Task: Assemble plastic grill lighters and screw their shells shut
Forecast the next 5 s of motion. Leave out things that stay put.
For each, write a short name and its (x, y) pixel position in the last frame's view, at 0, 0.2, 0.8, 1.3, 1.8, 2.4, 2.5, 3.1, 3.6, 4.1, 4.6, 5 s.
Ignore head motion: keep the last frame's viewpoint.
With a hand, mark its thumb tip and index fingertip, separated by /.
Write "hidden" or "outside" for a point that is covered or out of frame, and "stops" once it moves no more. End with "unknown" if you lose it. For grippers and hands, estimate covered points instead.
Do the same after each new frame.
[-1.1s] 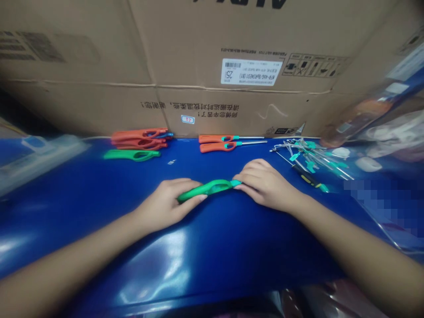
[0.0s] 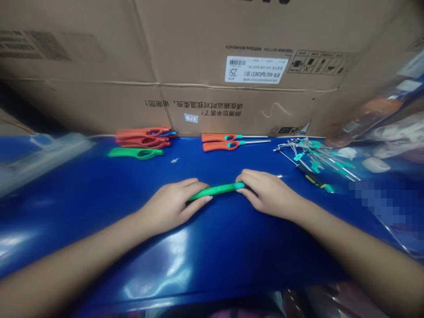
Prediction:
green grill lighter with metal nozzle: (224, 188) (225, 186) (228, 185) (230, 187) (234, 190) stops
black and yellow screwdriver: (308, 175) (308, 175) (304, 168) (315, 168) (235, 142) (160, 141) (163, 141) (180, 146) (181, 143) (231, 145) (238, 162) (238, 162)
tiny silver screw: hidden hidden hidden hidden hidden hidden hidden hidden (174, 160) (194, 162) (202, 175) (201, 175)
left hand: (209, 199)/(211, 193) (205, 194)/(209, 184) (205, 197)/(208, 186) (209, 197)/(212, 187) (207, 200)/(214, 190) (206, 201)/(208, 192) (199, 188)/(197, 184) (167, 160)/(171, 157) (168, 161)/(172, 159) (187, 172)/(192, 173) (201, 176)/(208, 182) (201, 177)/(208, 180)
right hand: (239, 189)/(238, 187) (242, 187)/(243, 184) (289, 175)/(296, 168) (310, 171)/(311, 169) (249, 129)/(249, 131) (179, 135)/(186, 133) (183, 135)/(189, 133) (193, 137)/(197, 138) (196, 132)/(201, 133) (258, 131)/(250, 135) (259, 150)/(251, 153) (260, 150)/(252, 153)

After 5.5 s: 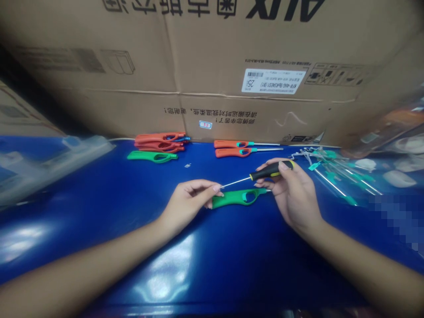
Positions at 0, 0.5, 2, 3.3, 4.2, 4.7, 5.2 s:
green grill lighter with metal nozzle: (243, 197) (243, 197) (243, 197) (244, 197) (254, 208) (253, 209) (251, 210)
black and yellow screwdriver: (258, 174) (259, 173) (260, 172) (276, 170) (272, 190) (269, 192) (262, 198)
tiny silver screw: (221, 188) (216, 184) (216, 180) (223, 189) (231, 219) hidden hidden
left hand: (222, 187)/(223, 191) (215, 180)/(217, 183) (217, 182)/(219, 186) (219, 195)/(221, 185) (238, 224)/(244, 218) (238, 222)/(244, 221) (236, 231)/(244, 211)
right hand: (278, 162)/(269, 164) (279, 162)/(271, 164) (281, 163)/(274, 162) (288, 161)/(288, 151) (273, 188)/(298, 159) (274, 187)/(296, 162) (259, 204)/(282, 173)

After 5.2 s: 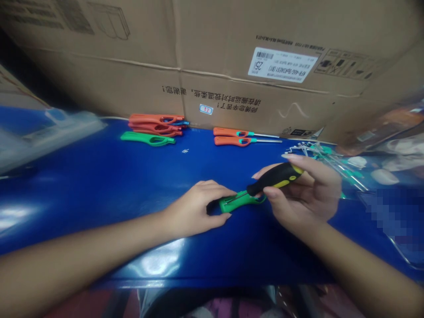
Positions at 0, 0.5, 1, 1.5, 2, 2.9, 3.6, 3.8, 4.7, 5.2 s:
black and yellow screwdriver: (263, 183) (261, 188) (259, 188) (258, 190) (257, 188) (253, 189) (251, 191) (237, 180) (248, 189) (247, 186)
right hand: (259, 189)/(288, 157) (260, 195)/(288, 163) (257, 197)/(284, 164) (254, 200)/(283, 167) (253, 198)/(279, 167) (251, 197)/(276, 172) (248, 197)/(250, 162) (249, 186)/(231, 150) (256, 190)/(244, 162) (258, 185)/(249, 146)

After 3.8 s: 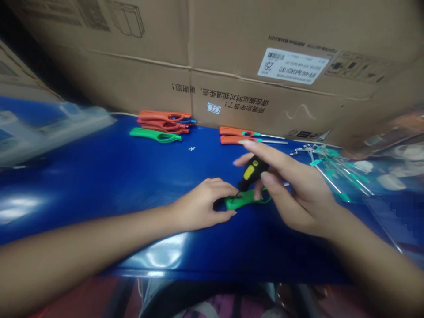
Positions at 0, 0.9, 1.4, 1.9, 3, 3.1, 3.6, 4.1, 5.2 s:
black and yellow screwdriver: (249, 177) (260, 186) (258, 183) (261, 189) (260, 188) (256, 179) (261, 183) (262, 187) (261, 191)
right hand: (259, 183)/(246, 147) (266, 187)/(257, 159) (268, 183)/(262, 144) (269, 191)/(260, 165) (257, 191)/(256, 160) (265, 184)/(261, 146) (258, 185)/(260, 155) (267, 183)/(257, 160) (256, 198)/(254, 166)

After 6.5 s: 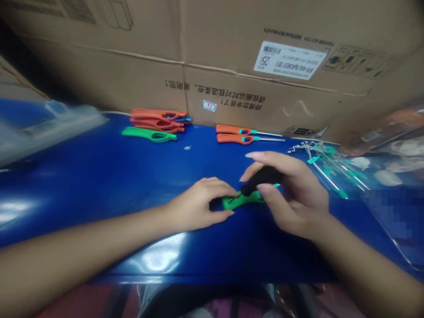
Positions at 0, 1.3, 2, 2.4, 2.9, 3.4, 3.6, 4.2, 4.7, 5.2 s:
right hand: (257, 188)/(252, 153) (258, 191)/(247, 164) (260, 188)/(246, 166) (261, 191)/(244, 165) (258, 196)/(245, 163) (252, 198)/(249, 177) (262, 194)/(245, 165) (261, 196)/(239, 173) (256, 182)/(246, 161) (247, 195)/(238, 174)

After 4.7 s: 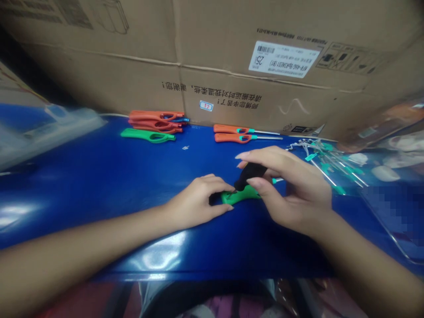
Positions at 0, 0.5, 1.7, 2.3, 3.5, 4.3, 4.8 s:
green grill lighter with metal nozzle: (245, 194) (240, 197) (238, 198) (243, 196) (245, 171) (240, 126) (243, 126)
black and yellow screwdriver: (246, 178) (241, 184) (243, 179) (253, 177) (296, 155) (300, 154) (300, 155)
left hand: (232, 207)/(238, 194) (232, 206)/(236, 198) (233, 205)/(237, 197) (234, 207)/(239, 194) (221, 170)/(226, 164) (222, 127)/(227, 122) (237, 140)/(237, 138)
right hand: (250, 179)/(240, 158) (242, 192)/(231, 171) (237, 186)/(232, 167) (244, 177)/(242, 155) (295, 161)/(297, 156) (297, 159)/(300, 159) (295, 159)/(298, 159)

